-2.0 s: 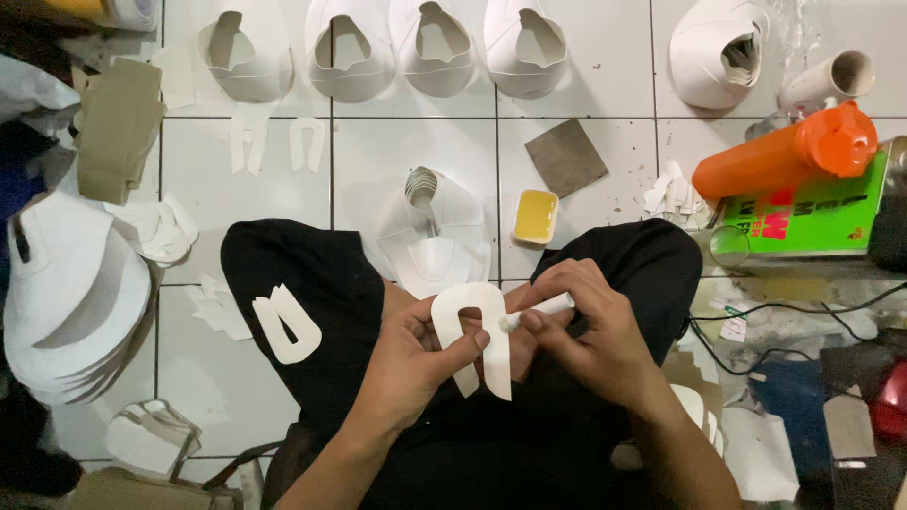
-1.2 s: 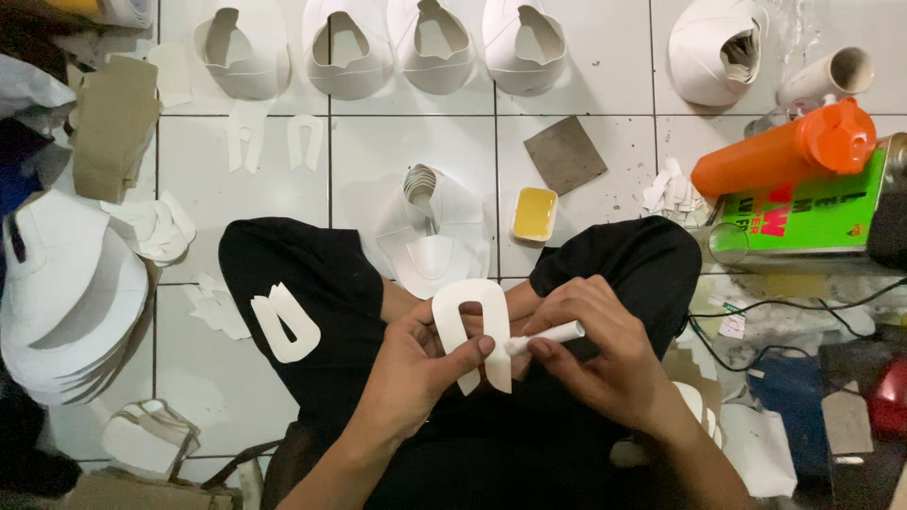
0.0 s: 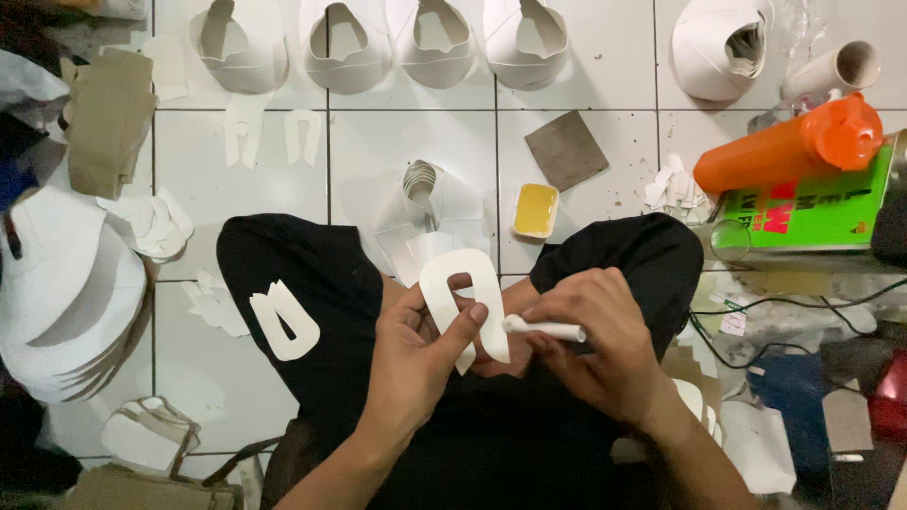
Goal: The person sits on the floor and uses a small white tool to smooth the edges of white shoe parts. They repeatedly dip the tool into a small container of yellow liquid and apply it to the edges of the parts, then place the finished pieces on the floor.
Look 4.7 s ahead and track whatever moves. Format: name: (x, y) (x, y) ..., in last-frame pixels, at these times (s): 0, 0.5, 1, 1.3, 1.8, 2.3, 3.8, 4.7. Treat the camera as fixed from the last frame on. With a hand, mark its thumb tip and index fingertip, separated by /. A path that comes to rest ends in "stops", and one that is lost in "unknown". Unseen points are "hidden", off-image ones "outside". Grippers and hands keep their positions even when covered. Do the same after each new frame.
small white applicator stick: (546, 330) (535, 321) (524, 316) (545, 348) (560, 329) (577, 288) (542, 211) (546, 219)
white U-shaped shoe part: (463, 300) (465, 297) (460, 291) (451, 285) (400, 228) (354, 128) (354, 137) (354, 137)
left hand: (480, 310)/(470, 281) (484, 305)/(477, 280) (475, 298)/(468, 271) (468, 293)/(457, 267) (413, 231)/(407, 211) (358, 133)/(358, 122) (275, 317)/(257, 328) (264, 312)/(283, 284)
right hand: (531, 334)/(528, 319) (519, 324)/(524, 311) (512, 323)/(513, 307) (528, 353)/(527, 338) (555, 334)/(548, 323) (573, 285)/(567, 284) (531, 212)/(538, 207) (537, 211)/(553, 226)

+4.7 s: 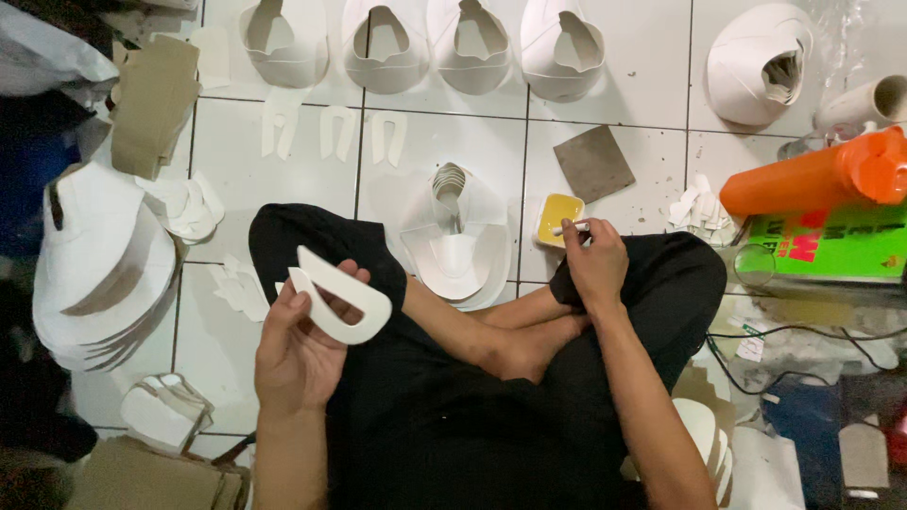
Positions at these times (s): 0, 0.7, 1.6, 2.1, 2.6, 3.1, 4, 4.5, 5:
small white applicator stick: (572, 228) (668, 226) (610, 314) (607, 310) (602, 330) (605, 330) (592, 395) (596, 329) (601, 327)
white U-shaped shoe part: (340, 299) (462, 275) (535, 357) (534, 357) (536, 355) (537, 356) (523, 320) stops
left hand: (301, 298)/(320, 273) (475, 287)/(465, 278) (544, 331)/(531, 348) (547, 343)/(541, 349) (542, 330)/(541, 330) (537, 322)/(540, 315) (533, 335)/(534, 318) (536, 341)/(543, 315) (541, 335)/(537, 321)
right hand: (564, 220)/(579, 236) (680, 222)/(661, 225) (614, 311)/(605, 306) (608, 306)/(598, 301) (604, 331)/(591, 322) (603, 331)/(593, 323) (596, 398)/(578, 393) (591, 331)/(583, 325) (598, 332)/(587, 319)

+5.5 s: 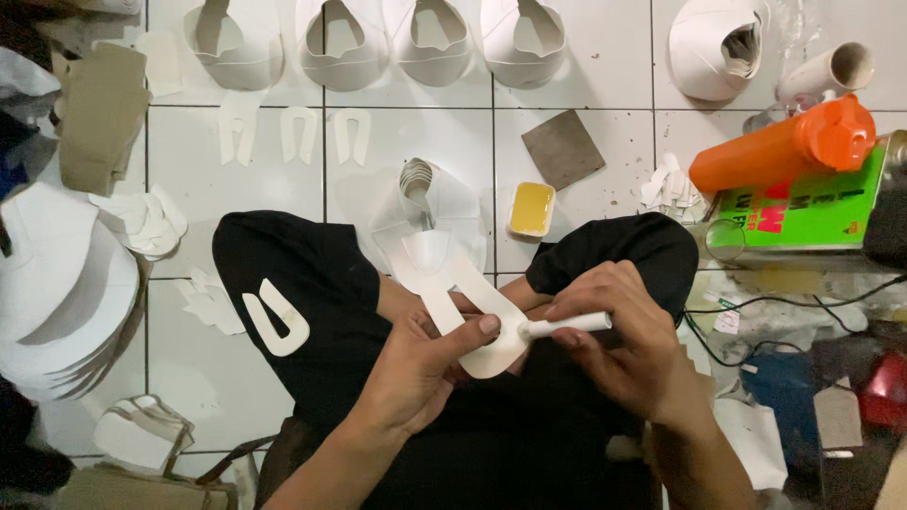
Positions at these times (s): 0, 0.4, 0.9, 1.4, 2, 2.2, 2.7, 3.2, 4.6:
small white applicator stick: (565, 324) (571, 314) (577, 305) (553, 348) (588, 373) (560, 367) (610, 355) (589, 333) (542, 207)
white U-shaped shoe part: (476, 324) (478, 323) (477, 303) (470, 296) (461, 284) (472, 273) (509, 308) (502, 338) (441, 301)
left hand: (497, 322)/(492, 319) (503, 328)/(506, 308) (499, 330)/(498, 287) (491, 321)/(488, 280) (478, 305)/(479, 261) (460, 298)/(477, 251) (519, 402)/(527, 310) (480, 335)/(495, 317) (459, 306)/(452, 297)
right hand: (559, 331)/(551, 318) (567, 318)/(559, 307) (573, 308)/(570, 294) (539, 351)/(541, 337) (591, 385)/(577, 358) (577, 366)/(545, 360) (631, 351)/(592, 348) (596, 315)/(573, 329) (532, 212)/(533, 205)

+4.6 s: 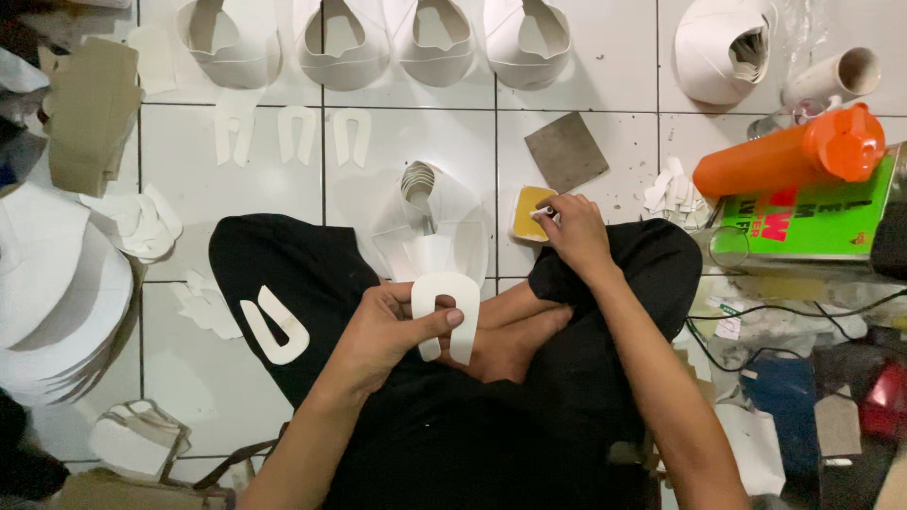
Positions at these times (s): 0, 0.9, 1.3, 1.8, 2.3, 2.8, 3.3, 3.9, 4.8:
small white applicator stick: (546, 211) (578, 215) (573, 321) (568, 318) (581, 324) (572, 328) (566, 358) stops
white U-shaped shoe part: (446, 312) (459, 326) (495, 367) (500, 369) (494, 355) (491, 348) (485, 332) (482, 333) (473, 305)
left hand: (465, 318)/(458, 307) (478, 327)/(469, 329) (517, 371)/(510, 362) (525, 375)/(524, 356) (514, 351)/(520, 336) (514, 358)/(513, 342) (504, 337)/(506, 319) (511, 344)/(504, 345) (497, 314)/(494, 287)
right hand: (536, 216)/(536, 209) (582, 210)/(580, 213) (574, 315)/(560, 313) (566, 312)/(558, 311) (580, 325)/(568, 315) (568, 333)/(560, 317) (554, 368)/(548, 350) (555, 356)/(549, 337) (551, 364)/(548, 342)

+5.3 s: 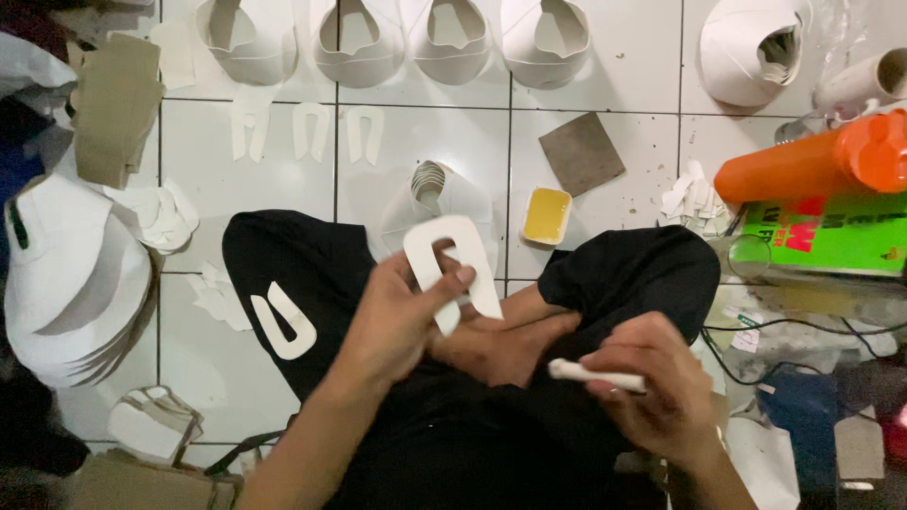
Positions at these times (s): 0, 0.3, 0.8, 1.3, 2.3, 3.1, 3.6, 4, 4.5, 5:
small white applicator stick: (597, 375) (649, 316) (645, 291) (609, 227) (565, 218) (559, 232) (554, 239) (556, 236) (562, 231) (568, 225)
white U-shaped shoe part: (451, 266) (395, 120) (422, 133) stops
white U-shaped shoe part: (285, 322) (285, 322) (285, 322) (285, 322) (285, 322) (298, 322) (288, 322) (271, 320) (508, 293) hidden
left hand: (468, 273)/(462, 248) (410, 122)/(402, 117) (436, 131)/(414, 130) (392, 170)/(388, 168) (449, 280)/(428, 246) (291, 325)/(271, 327) (270, 325)/(259, 331) (291, 324)/(306, 293) (436, 333)/(442, 350) (528, 322)/(532, 292)
right hand: (594, 381)/(587, 363) (659, 312)/(649, 310) (653, 284)/(642, 286) (608, 224)/(609, 224) (560, 219)/(564, 213) (552, 235)/(556, 228) (544, 237)/(553, 241) (552, 235)/(557, 237) (563, 227)/(566, 229) (568, 220)/(572, 223)

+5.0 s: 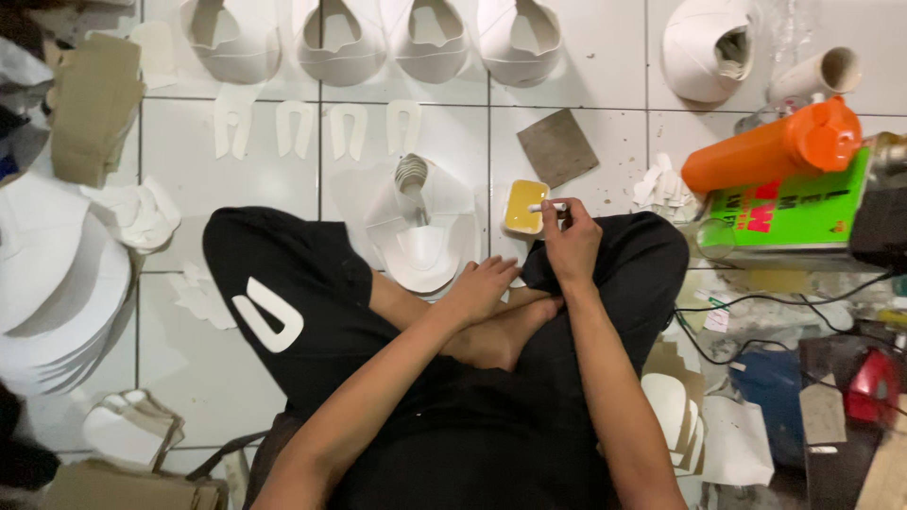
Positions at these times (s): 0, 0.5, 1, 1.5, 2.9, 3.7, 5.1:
small white applicator stick: (547, 207) (538, 212) (566, 197) (566, 194) (588, 259) (585, 225) (582, 321)
white U-shaped shoe part: hidden hidden hidden hidden (491, 327) (471, 286) (525, 351)
left hand: (512, 304)/(515, 275) (483, 291)/(490, 279) (494, 271)/(495, 259) (444, 258)/(457, 247) (487, 295)/(479, 280) (472, 277)/(468, 260) (518, 312)/(523, 303)
right hand: (546, 202)/(550, 205) (532, 207)/(541, 216) (574, 190)/(568, 202) (575, 187)/(571, 198) (515, 328)/(605, 257) (592, 227)/(588, 215) (585, 328)/(578, 312)

